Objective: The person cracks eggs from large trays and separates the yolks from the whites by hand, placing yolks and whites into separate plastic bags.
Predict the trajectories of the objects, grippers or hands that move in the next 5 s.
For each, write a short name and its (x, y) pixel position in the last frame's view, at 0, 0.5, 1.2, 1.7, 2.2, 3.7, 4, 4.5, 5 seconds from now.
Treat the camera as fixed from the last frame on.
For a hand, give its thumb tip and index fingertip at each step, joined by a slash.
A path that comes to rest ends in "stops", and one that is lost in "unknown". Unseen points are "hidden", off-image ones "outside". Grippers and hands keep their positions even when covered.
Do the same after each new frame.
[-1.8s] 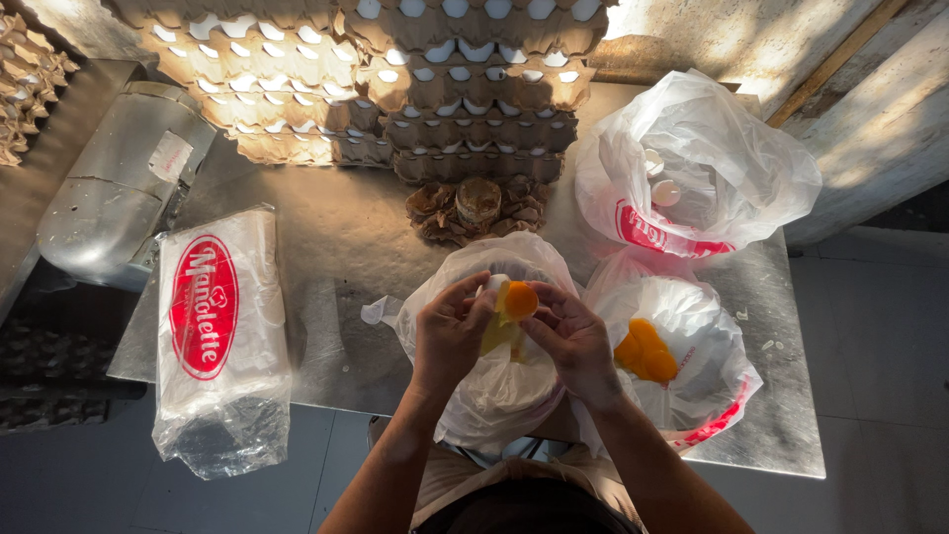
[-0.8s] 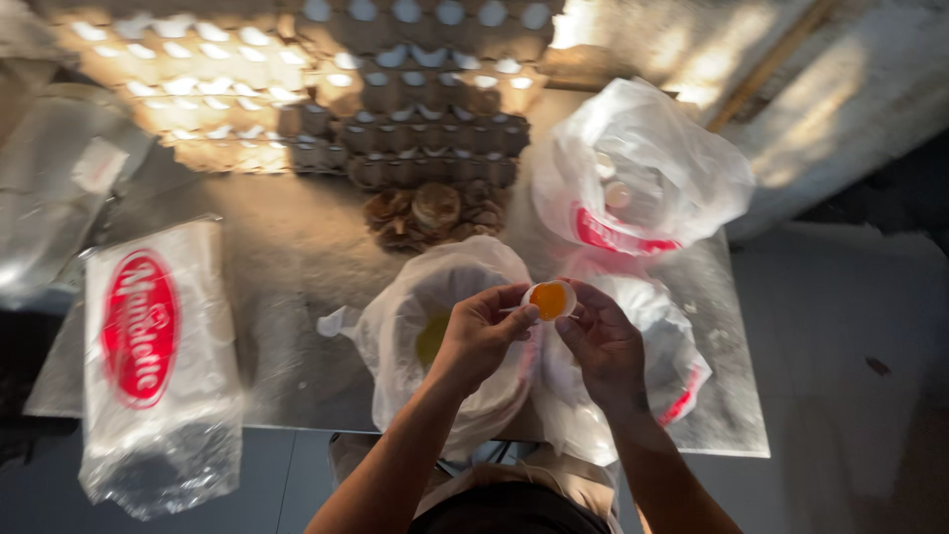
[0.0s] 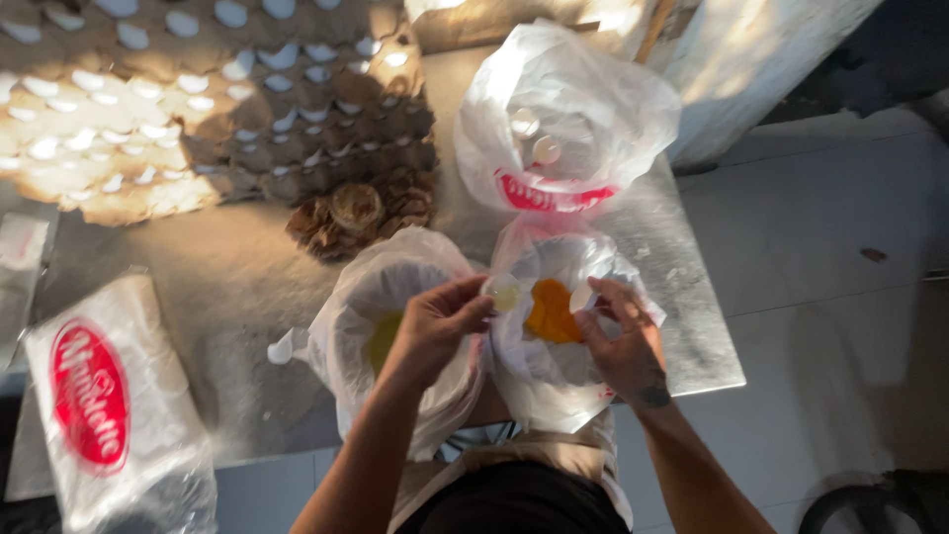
white egg: (543, 295) (528, 268) (601, 183) hidden hidden hidden hidden hidden hidden
white egg: hidden hidden hidden outside (349, 65) (376, 292) (384, 293) (369, 296) (366, 299)
left hand: (486, 299)/(491, 277) (521, 280)/(508, 255) (564, 346)/(559, 287) (327, 383)/(311, 359) (309, 382)/(290, 361) (372, 304)/(366, 279) (377, 300)/(371, 282) (312, 292)/(328, 276) (358, 320)/(344, 287)
right hand: (579, 314)/(590, 278) (551, 284)/(553, 256) (581, 182)/(592, 165) outside (348, 94)/(354, 50) (386, 314)/(380, 274) (391, 308)/(389, 277) (396, 311)/(389, 273) (391, 311)/(383, 272)

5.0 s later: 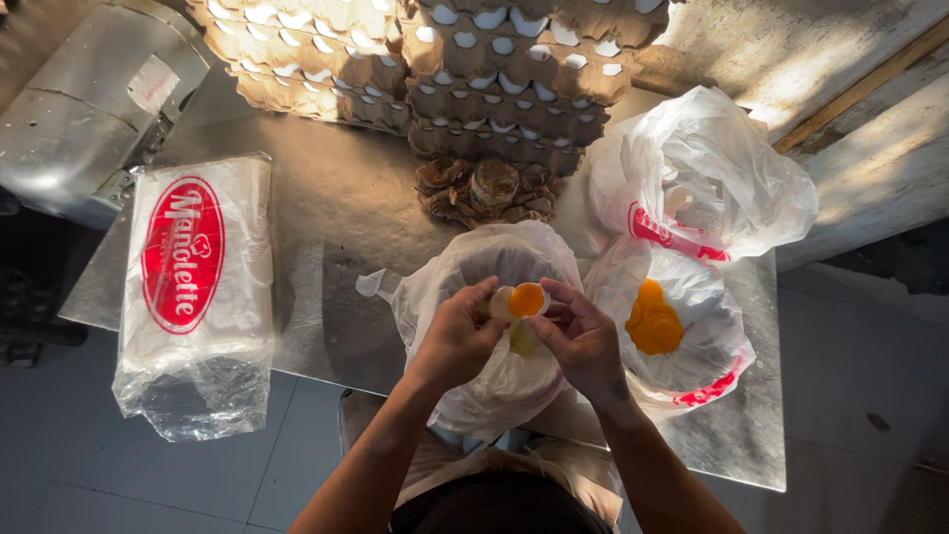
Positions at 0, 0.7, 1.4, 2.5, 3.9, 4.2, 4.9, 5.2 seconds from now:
white egg: (517, 301) (512, 305) (532, 287) (716, 344) hidden hidden hidden hidden
white egg: hidden hidden hidden hidden (551, 157) (526, 176) (537, 281) (540, 290)
left hand: (507, 319)/(499, 280) (494, 313)/(495, 292) (530, 357)/(488, 282) (454, 326)/(435, 297) (422, 342)/(414, 317) (418, 343)/(412, 318) (523, 286)/(520, 254) (545, 301)/(541, 279)
right hand: (536, 323)/(540, 283) (525, 323)/(530, 285) (548, 303)/(553, 268) (703, 353)/(723, 324) (551, 163)/(553, 135) (523, 178)/(537, 154) (575, 268)/(542, 262) (548, 314)/(550, 275)

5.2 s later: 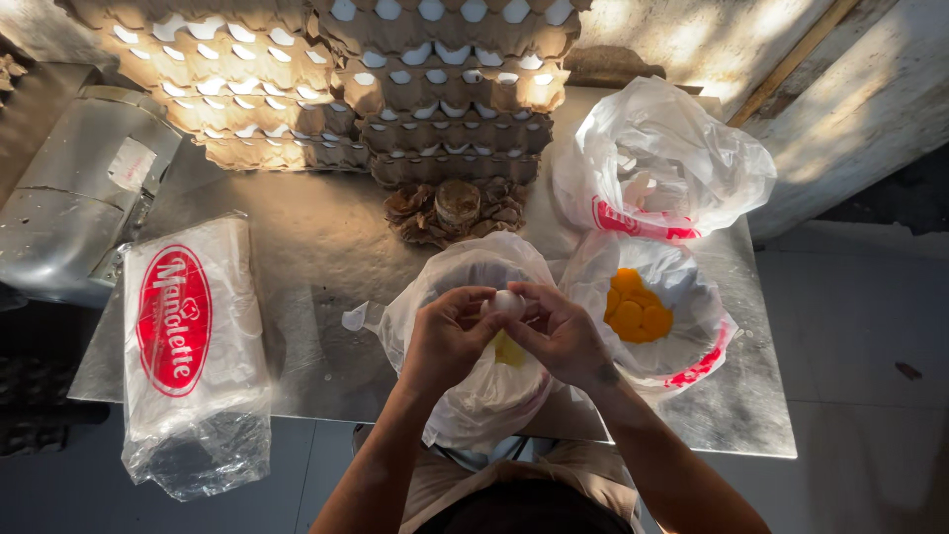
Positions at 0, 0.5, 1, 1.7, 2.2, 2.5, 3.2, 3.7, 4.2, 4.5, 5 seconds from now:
white egg: (506, 304) (506, 307) (505, 308) (503, 304) (506, 296) (498, 301) (491, 306) (493, 305) (493, 297) (506, 294) (690, 317)
left hand: (502, 316)/(499, 294) (509, 312)/(505, 297) (506, 309)/(500, 296) (498, 305)/(493, 287) (472, 300)/(460, 271) (481, 314)/(479, 295) (480, 318)/(470, 290) (475, 307)/(478, 288) (476, 293)/(479, 275) (486, 289)/(494, 273) (652, 302)/(658, 276)
right hand: (512, 327)/(511, 288) (515, 321)/(510, 296) (514, 319)/(512, 293) (523, 318)/(519, 290) (535, 313)/(526, 283) (516, 319)/(514, 284) (512, 324)/(511, 289) (541, 318)/(554, 286) (491, 368)/(549, 292) (522, 357)/(562, 290) (712, 352)/(756, 326)

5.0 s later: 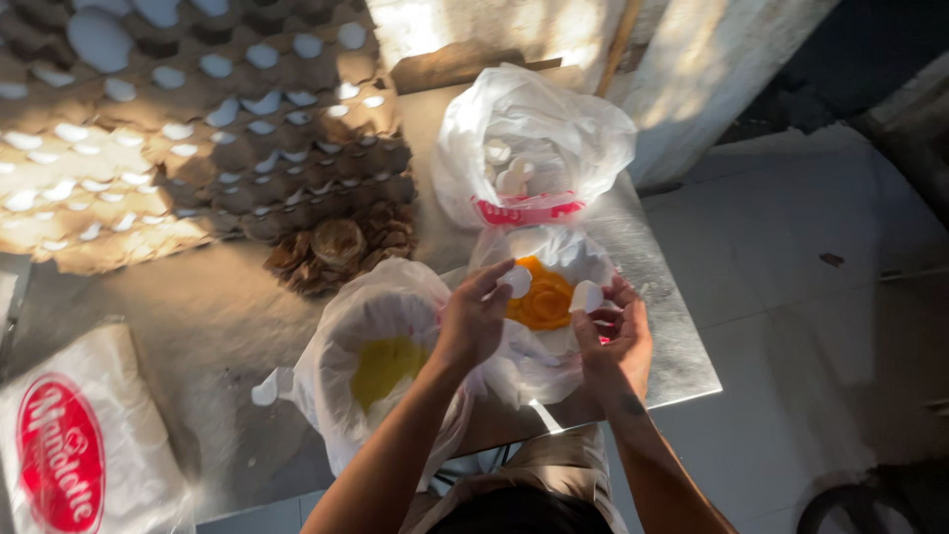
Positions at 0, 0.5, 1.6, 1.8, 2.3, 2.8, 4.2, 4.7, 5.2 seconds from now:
white egg: (549, 289) (430, 306) hidden hidden hidden hidden hidden hidden hidden
white egg: (99, 40) (99, 40) (99, 40) (71, 24) (288, 157) (327, 222) (357, 345) (366, 337) (370, 327)
left hand: (509, 287)/(511, 260) (408, 308)/(399, 287) (280, 287)/(269, 260) (246, 365)/(230, 352) (278, 438)/(258, 419) (274, 439)/(258, 420) (352, 350)/(342, 327) (351, 347)/(344, 329) (305, 335)/(321, 317)
right hand: (576, 316)/(608, 278) (454, 319)/(460, 288) (149, 48)/outside (81, 50)/outside (276, 167)/(281, 136) (319, 238)/(321, 206) (366, 354)/(360, 323) (378, 349)/(367, 322) (404, 332)/(391, 306)

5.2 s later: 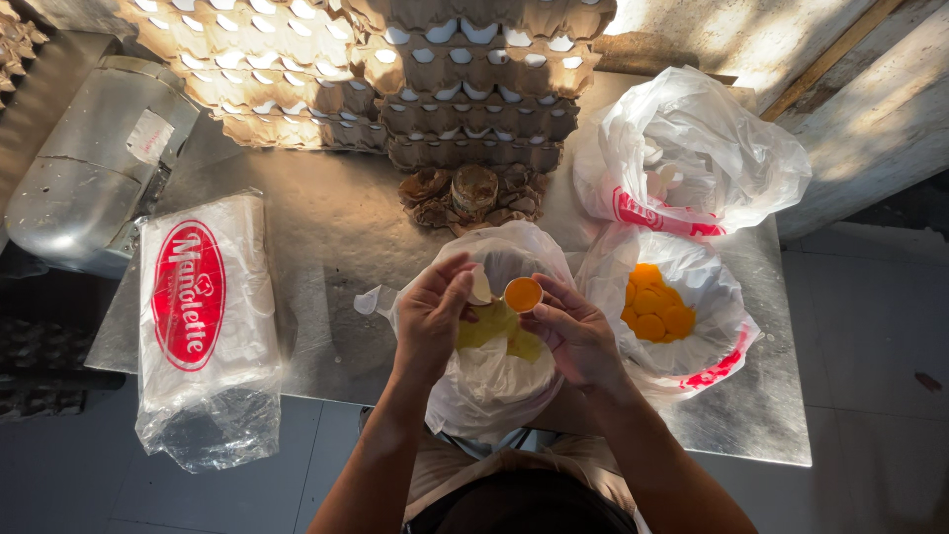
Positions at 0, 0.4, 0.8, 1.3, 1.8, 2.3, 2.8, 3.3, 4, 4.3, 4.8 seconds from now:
white egg: (513, 292) (503, 300) (499, 301) (506, 298) (520, 286) (521, 280) (553, 287) (712, 276) hidden hidden hidden
white egg: hidden hidden hidden hidden hidden hidden hidden hidden outside outside (510, 172)
left hand: (467, 279)/(477, 267) (498, 320)/(487, 293) (483, 310)/(485, 289) (484, 309)/(476, 280) (523, 342)/(482, 270) (506, 327)/(463, 261) (517, 312)/(480, 269) (393, 357)/(383, 337) (387, 356)/(374, 339) stops
right hand: (544, 309)/(536, 279) (524, 317)/(524, 279) (529, 316)/(533, 281) (528, 320)/(531, 280) (536, 299)/(539, 263) (535, 296)/(540, 261) (574, 305)/(581, 274) (710, 290)/(728, 270) outside outside (494, 185)/(507, 157)

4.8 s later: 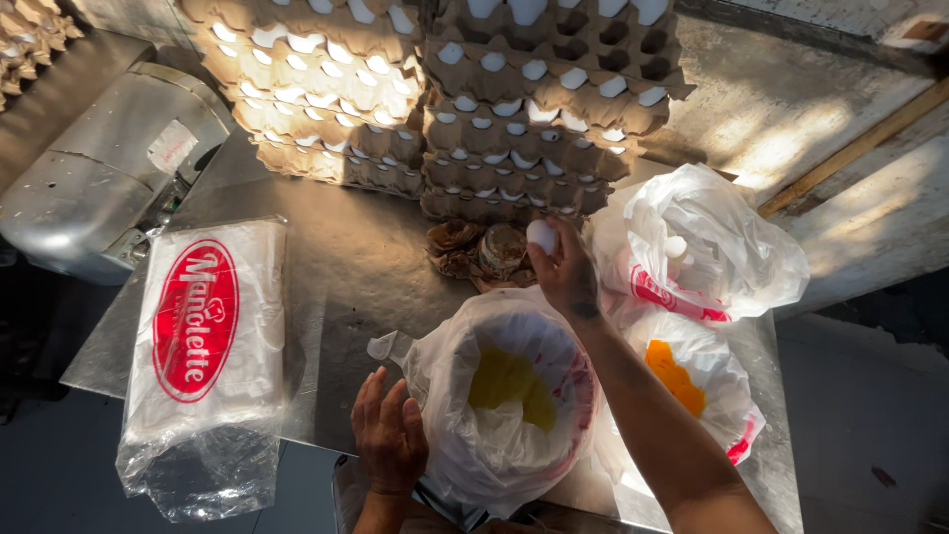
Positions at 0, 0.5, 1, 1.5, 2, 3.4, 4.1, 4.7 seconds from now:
white egg: (543, 237) (532, 244) (550, 340) (555, 367) (553, 365) (549, 352) (547, 360) (537, 332)
left hand: (409, 403)/(401, 384) (408, 401)/(402, 384) (529, 361)/(520, 321) (555, 376)/(542, 356) (560, 369)/(553, 349) (497, 379)/(506, 350) (537, 424)/(526, 348) (543, 421)/(495, 333)
right hand: (530, 249)/(544, 224) (527, 251)/(541, 228) (582, 324)/(551, 327) (559, 387)/(560, 348) (557, 379)/(551, 350) (574, 365)/(560, 328) (570, 360)/(550, 327) (548, 353)/(549, 307)

